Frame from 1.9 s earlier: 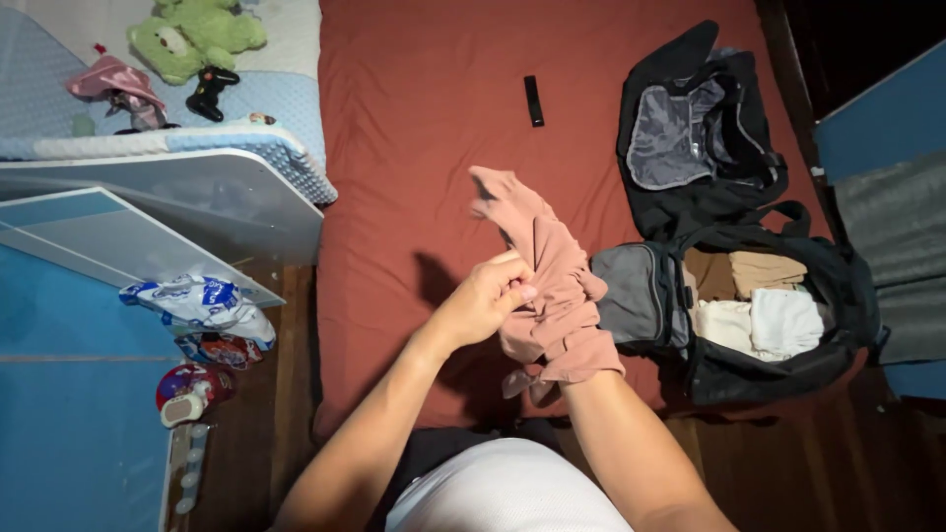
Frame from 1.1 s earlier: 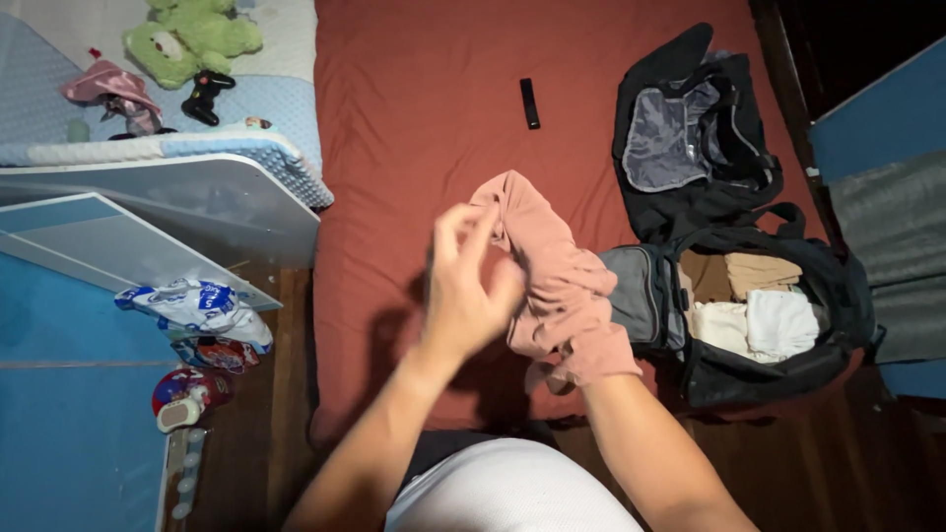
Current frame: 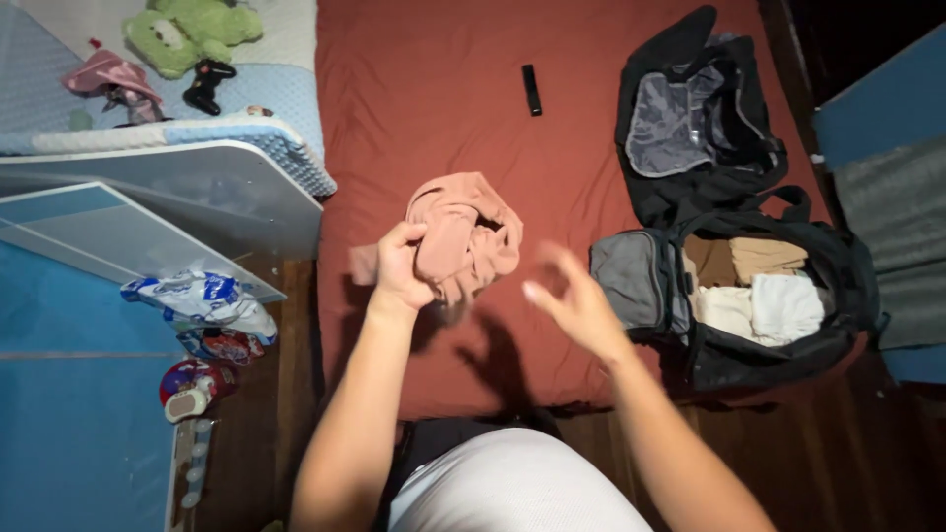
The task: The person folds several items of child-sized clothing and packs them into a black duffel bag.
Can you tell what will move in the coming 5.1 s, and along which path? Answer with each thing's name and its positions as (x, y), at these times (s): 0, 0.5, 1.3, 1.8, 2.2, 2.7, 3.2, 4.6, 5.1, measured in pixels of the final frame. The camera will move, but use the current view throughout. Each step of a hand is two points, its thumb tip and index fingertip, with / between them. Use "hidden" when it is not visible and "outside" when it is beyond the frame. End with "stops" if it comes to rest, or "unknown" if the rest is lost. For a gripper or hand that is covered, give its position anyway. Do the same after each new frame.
pink long-sleeved baby bodysuit: (458, 239) (526, 289) (525, 270) (547, 287) (561, 278) (566, 285) (572, 279) (501, 284) (521, 285)
left hand: (423, 232)/(456, 213) (496, 282)/(492, 218) (572, 344)/(581, 323) (513, 271)/(489, 261) (536, 289)/(515, 279) (552, 339)/(543, 336) (566, 359)/(561, 346) (439, 271)/(467, 255) (458, 224)/(447, 192)
right hand: (528, 304)/(534, 271) (517, 268)/(501, 275) (528, 274)/(533, 264) (545, 284)/(547, 270) (538, 275)/(537, 258) (530, 242)/(523, 217) (551, 183)/(533, 186) (732, 230)/(750, 226) (628, 247)/(628, 237)

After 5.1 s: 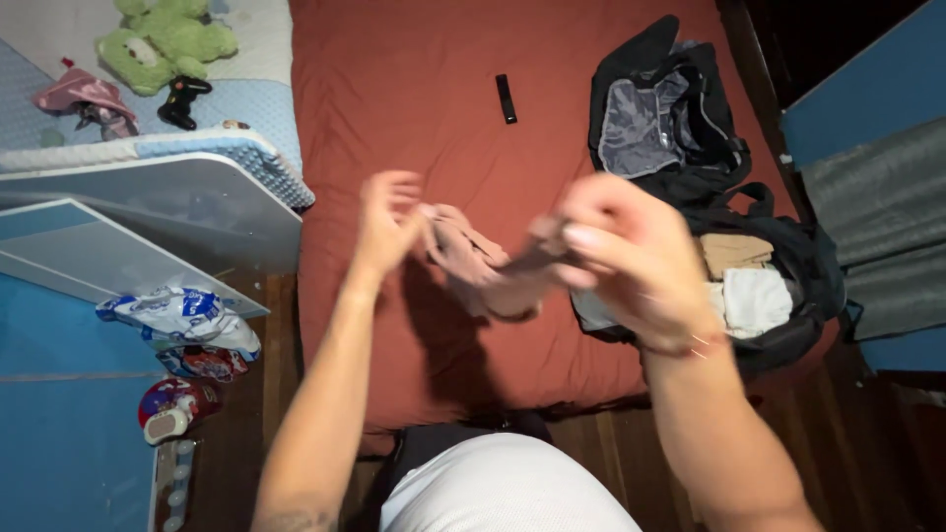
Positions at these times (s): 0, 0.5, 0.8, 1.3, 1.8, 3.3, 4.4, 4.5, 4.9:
pink long-sleeved baby bodysuit: (485, 269) (483, 289) (463, 258) (497, 283) (468, 265) (417, 278) (461, 276) (458, 280) (456, 263)
left hand: (433, 222)/(420, 191) (481, 227)/(492, 225) (453, 218)/(463, 216) (458, 249)/(455, 199) (401, 274)/(408, 209) (339, 206)/(353, 212) (420, 326)/(426, 321) (419, 323)/(423, 320) (400, 233)/(380, 225)
right hand: (584, 227)/(584, 219) (511, 304)/(520, 268) (487, 285)/(489, 255) (479, 218)/(475, 203) (548, 251)/(535, 231) (499, 317)/(499, 307) (485, 360)/(496, 350) (481, 362)/(492, 353) (539, 240)/(543, 236)

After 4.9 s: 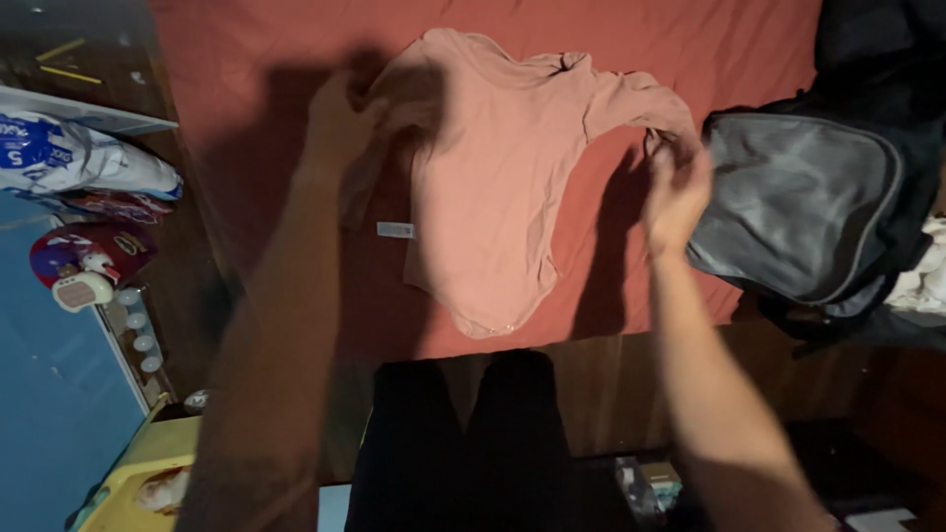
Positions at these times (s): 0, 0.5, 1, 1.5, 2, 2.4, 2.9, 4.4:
pink long-sleeved baby bodysuit: (491, 177) (506, 192) (512, 198) (518, 195) (514, 191) (515, 185) (487, 177) (459, 190)
left hand: (377, 91)/(332, 64) (525, 53)/(520, 53) (559, 60)/(549, 69) (554, 67)/(563, 52) (540, 60)/(539, 48) (546, 67)/(548, 40) (353, 95)/(326, 74) (407, 133)/(379, 124)
right hand: (664, 155)/(673, 142) (663, 114)/(676, 110) (664, 178)/(672, 176) (693, 192)/(695, 195) (538, 274)/(527, 261) (520, 268)/(534, 226) (554, 164)/(550, 148) (449, 63)/(465, 35)

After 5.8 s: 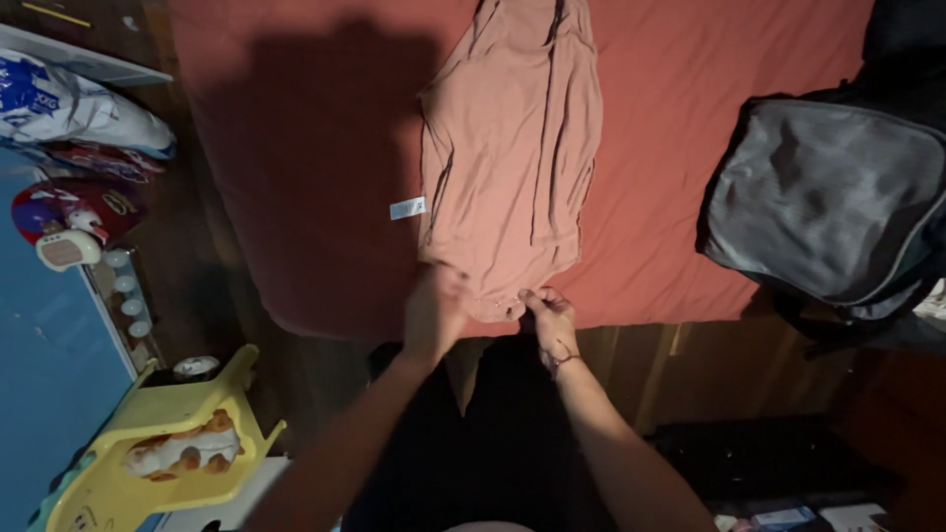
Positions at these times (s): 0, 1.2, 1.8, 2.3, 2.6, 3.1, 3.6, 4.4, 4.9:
pink long-sleeved baby bodysuit: (506, 155) (500, 153) (501, 146) (457, 171) (472, 165) (482, 128) outside (544, 99) (529, 105)
left hand: (472, 300)/(469, 297) (545, 277)/(557, 252) (500, 283)/(509, 269) (460, 299)/(454, 293) (452, 294)/(436, 294) (473, 158)/(477, 152) (560, 49)/(555, 10) (508, 157)/(497, 106) (506, 140)/(455, 84)
right hand: (524, 293)/(527, 297) (566, 31)/(584, 16) outside (442, 20)/outside (476, 106)/(490, 58) (508, 153)/(499, 142) (659, 6)/outside (564, 128)/(576, 109) (540, 78)/(585, 19)

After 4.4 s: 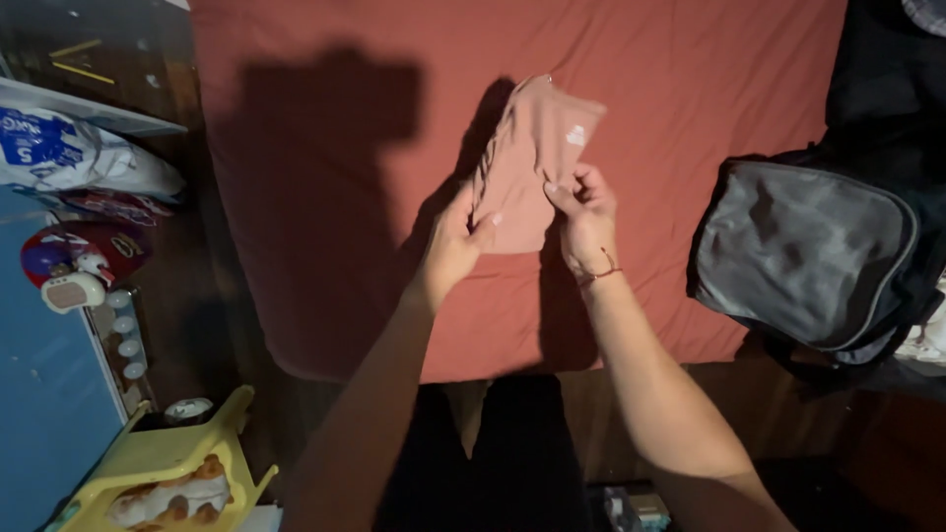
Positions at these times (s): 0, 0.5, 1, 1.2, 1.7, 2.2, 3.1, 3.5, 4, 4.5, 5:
pink long-sleeved baby bodysuit: (528, 166) (515, 169) (530, 217) (525, 234) (519, 204) (536, 259) outside outside outside (935, 387) (883, 353)
left hand: (495, 218)/(484, 172) (494, 200)/(447, 151) (512, 244)/(508, 207) (494, 267)/(492, 254) (521, 178)/(493, 179) (527, 229)/(501, 215) outside outside outside (925, 455)/(922, 447) outside/(941, 434)
right hand: (547, 190)/(557, 173) (524, 146)/(564, 97) (556, 237)/(553, 224) (523, 276)/(530, 258) (534, 182)/(552, 154) (577, 218)/(564, 228) outside outside outside (915, 375)/(898, 359) (863, 352)/(870, 332)

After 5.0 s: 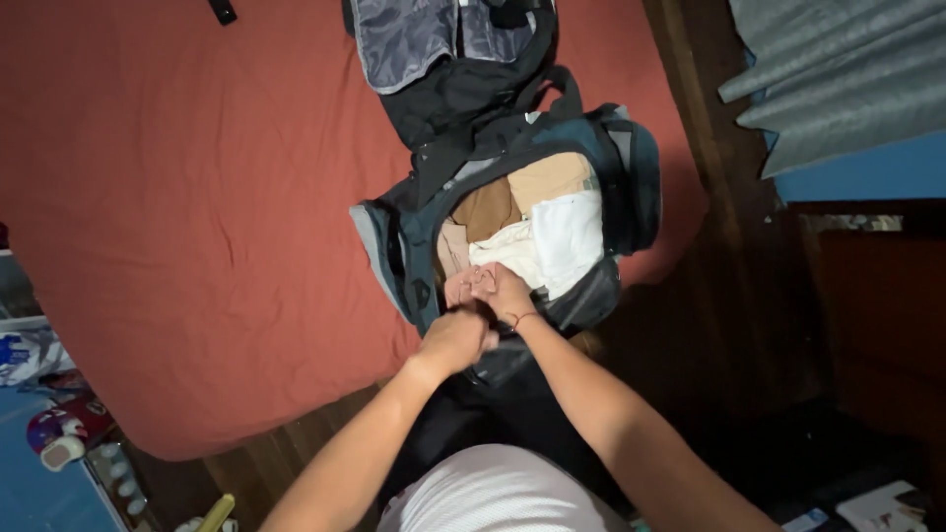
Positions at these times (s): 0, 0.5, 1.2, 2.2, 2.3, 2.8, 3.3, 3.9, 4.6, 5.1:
left hand: (486, 337)/(482, 330) (479, 295)/(470, 280) (432, 259)/(425, 238) (438, 274)/(435, 254) (443, 285)/(440, 246) outside outside outside outside outside
right hand: (479, 290)/(481, 273) (511, 312)/(519, 297) (579, 229)/(593, 205) (495, 280)/(485, 254) (468, 291)/(459, 253) outside outside outside outside outside

